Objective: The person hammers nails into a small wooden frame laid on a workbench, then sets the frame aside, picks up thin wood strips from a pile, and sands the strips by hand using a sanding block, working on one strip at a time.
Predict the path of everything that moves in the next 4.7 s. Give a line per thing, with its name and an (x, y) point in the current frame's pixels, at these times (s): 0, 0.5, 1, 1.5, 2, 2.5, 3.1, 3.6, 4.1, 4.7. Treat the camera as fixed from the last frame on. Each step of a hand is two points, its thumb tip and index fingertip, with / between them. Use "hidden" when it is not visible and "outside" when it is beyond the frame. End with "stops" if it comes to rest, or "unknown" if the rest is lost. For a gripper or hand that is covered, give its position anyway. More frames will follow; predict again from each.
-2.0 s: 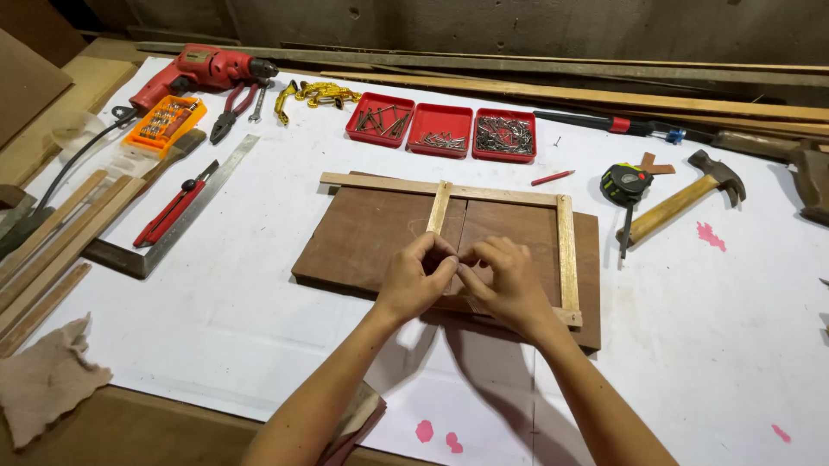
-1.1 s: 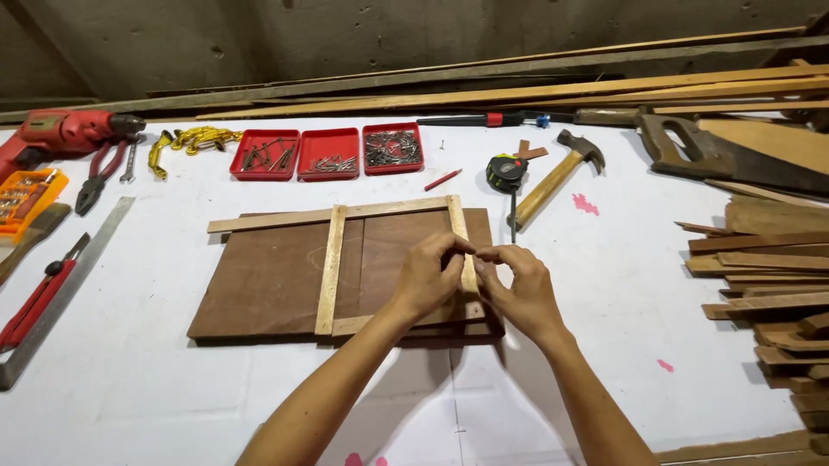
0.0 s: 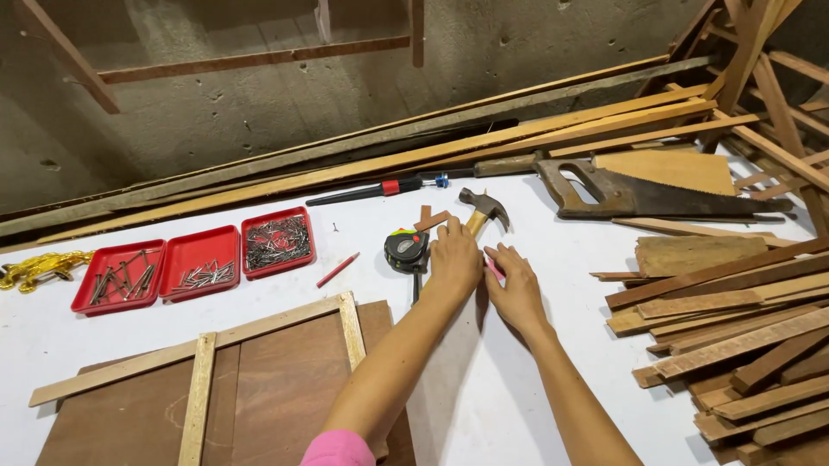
claw hammer with wooden handle: (473, 228) (474, 236) (413, 301) (287, 421) outside outside outside outside outside outside
left hand: (476, 256)/(464, 238) (482, 240)/(466, 239) (416, 282)/(421, 301) (254, 418)/(285, 422) outside outside outside outside outside outside
right hand: (488, 270)/(486, 247) (492, 272)/(491, 252) (429, 307)/(428, 281) (282, 427)/(288, 388) outside/(201, 444) outside outside outside outside outside

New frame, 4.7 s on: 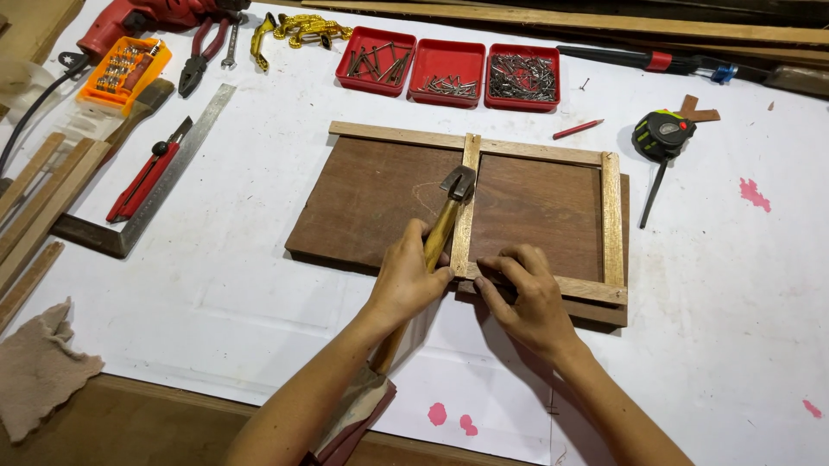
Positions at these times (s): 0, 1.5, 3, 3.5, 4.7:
claw hammer with wooden handle: (426, 259) (426, 259) (413, 318) (412, 328) (401, 327)
left hand: (449, 269)/(433, 234) (443, 266)/(432, 232) (428, 315)/(421, 278) (428, 329)/(421, 282) (422, 323)/(416, 285)
right hand: (479, 284)/(484, 267) (468, 272)/(461, 259) (465, 272)/(492, 253) (467, 276)/(492, 256) (471, 288)/(476, 253)

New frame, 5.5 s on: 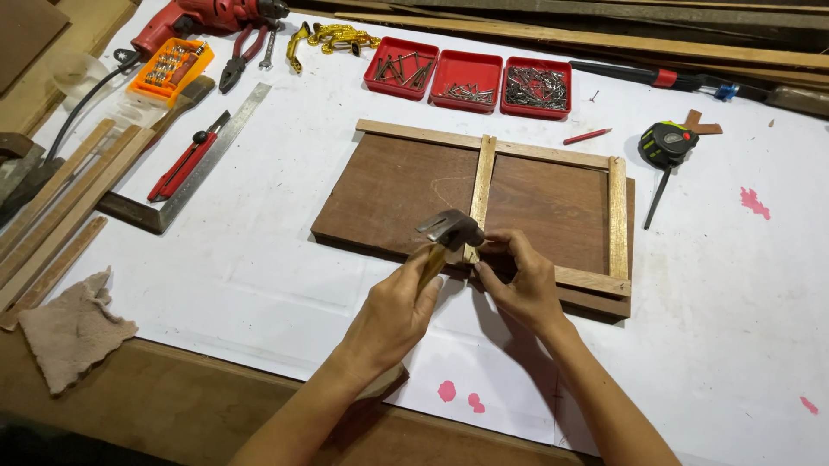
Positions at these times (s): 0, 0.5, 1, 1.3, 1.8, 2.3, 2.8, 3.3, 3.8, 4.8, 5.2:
claw hammer with wooden handle: (418, 285) (420, 291) (417, 284) (416, 283) (441, 270) (545, 250) (666, 227) (732, 172) (713, 172) (705, 171) (705, 171)
left hand: (439, 283)/(434, 252) (441, 289)/(439, 261) (434, 282)/(429, 254) (435, 277)/(430, 250) (459, 271)/(462, 240) (586, 266)/(589, 225) (751, 234)/(778, 194) (804, 174)/(824, 139) (783, 168)/(801, 138) (712, 153)/(722, 135) (541, 180)/(547, 163)
right hand: (479, 264)/(487, 239) (479, 264)/(486, 240) (478, 265)/(486, 227) (471, 268)/(481, 230) (499, 262)/(516, 226) (616, 265)/(662, 223) (774, 237)/outside outside (814, 172)/outside (728, 160)/(738, 130) (568, 206)/(564, 180)

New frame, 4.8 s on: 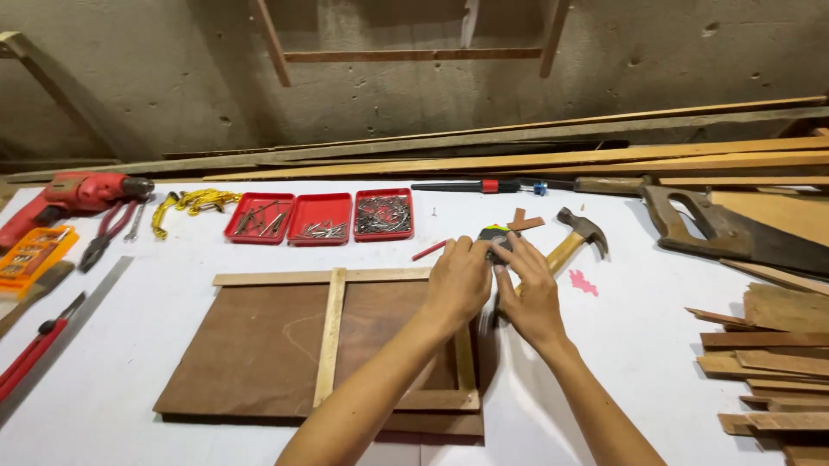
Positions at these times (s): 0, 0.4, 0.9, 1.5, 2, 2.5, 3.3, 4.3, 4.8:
small wooden frame with one long rail: (398, 337) (398, 337) (386, 325) (375, 325) (297, 328) (188, 351) outside outside outside
left hand: (485, 266)/(488, 249) (339, 324)/(342, 307) (318, 376)/(292, 363) (305, 370)/(289, 364) (227, 404)/(200, 388) outside/(73, 463) outside outside outside
right hand: (497, 269)/(496, 244) (364, 345)/(354, 322) (351, 404)/(352, 373) (338, 404)/(339, 389) (265, 434)/(263, 410) outside/(159, 448) outside outside outside

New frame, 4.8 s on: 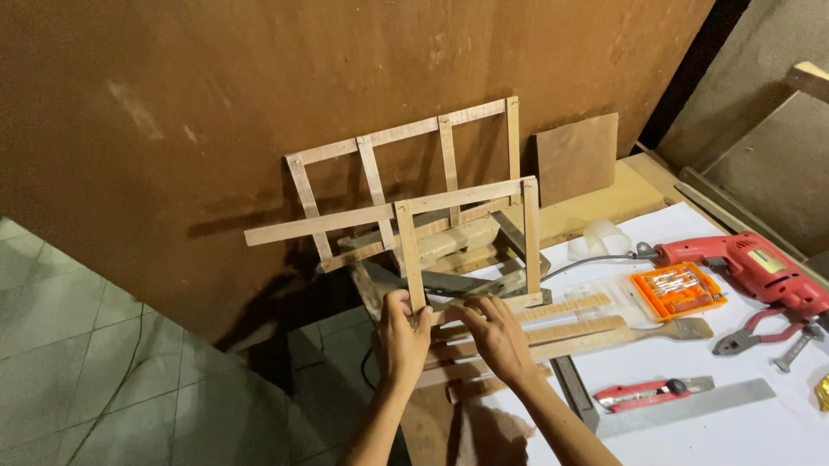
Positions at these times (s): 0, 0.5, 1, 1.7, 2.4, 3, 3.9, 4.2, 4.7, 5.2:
small wooden frame with one long rail: (470, 252) (448, 237) (445, 240) (444, 242) (443, 240) (437, 226) (437, 226) (437, 226) hidden hidden
left hand: (429, 309)/(408, 298) (414, 286)/(394, 277) (416, 290)/(396, 281) (414, 292)/(397, 282) (415, 290)/(392, 273) (509, 305)/(503, 287) outside outside outside unknown
right hand: (472, 322)/(454, 306) (457, 298)/(436, 278) (459, 301)/(437, 280) (456, 302)/(435, 282) (455, 296)/(441, 275) (537, 319)/(533, 289) outside outside outside unknown

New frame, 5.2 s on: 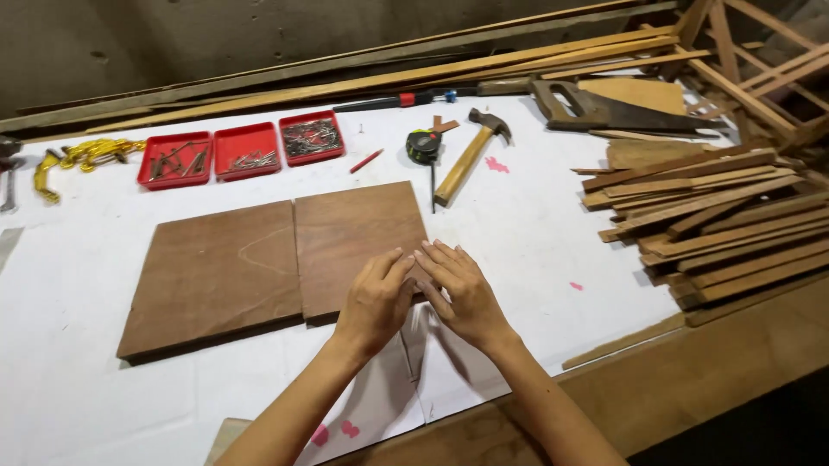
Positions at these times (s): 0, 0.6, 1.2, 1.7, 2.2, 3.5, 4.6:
short thin wood strip: hidden hidden hidden hidden (674, 143) (676, 143) (557, 230)
left hand: (410, 283)/(409, 257) (573, 253)/(585, 231) (689, 219)/(705, 202) (697, 193)/(702, 181) (637, 160)/(638, 157) (666, 163)/(654, 167) (514, 241)/(522, 235)
right hand: (420, 285)/(417, 254) (580, 257)/(584, 234) (693, 225)/(706, 201) (713, 195)/(704, 185) (690, 191)/(685, 187) (701, 187)/(723, 175) (569, 245)/(558, 226)

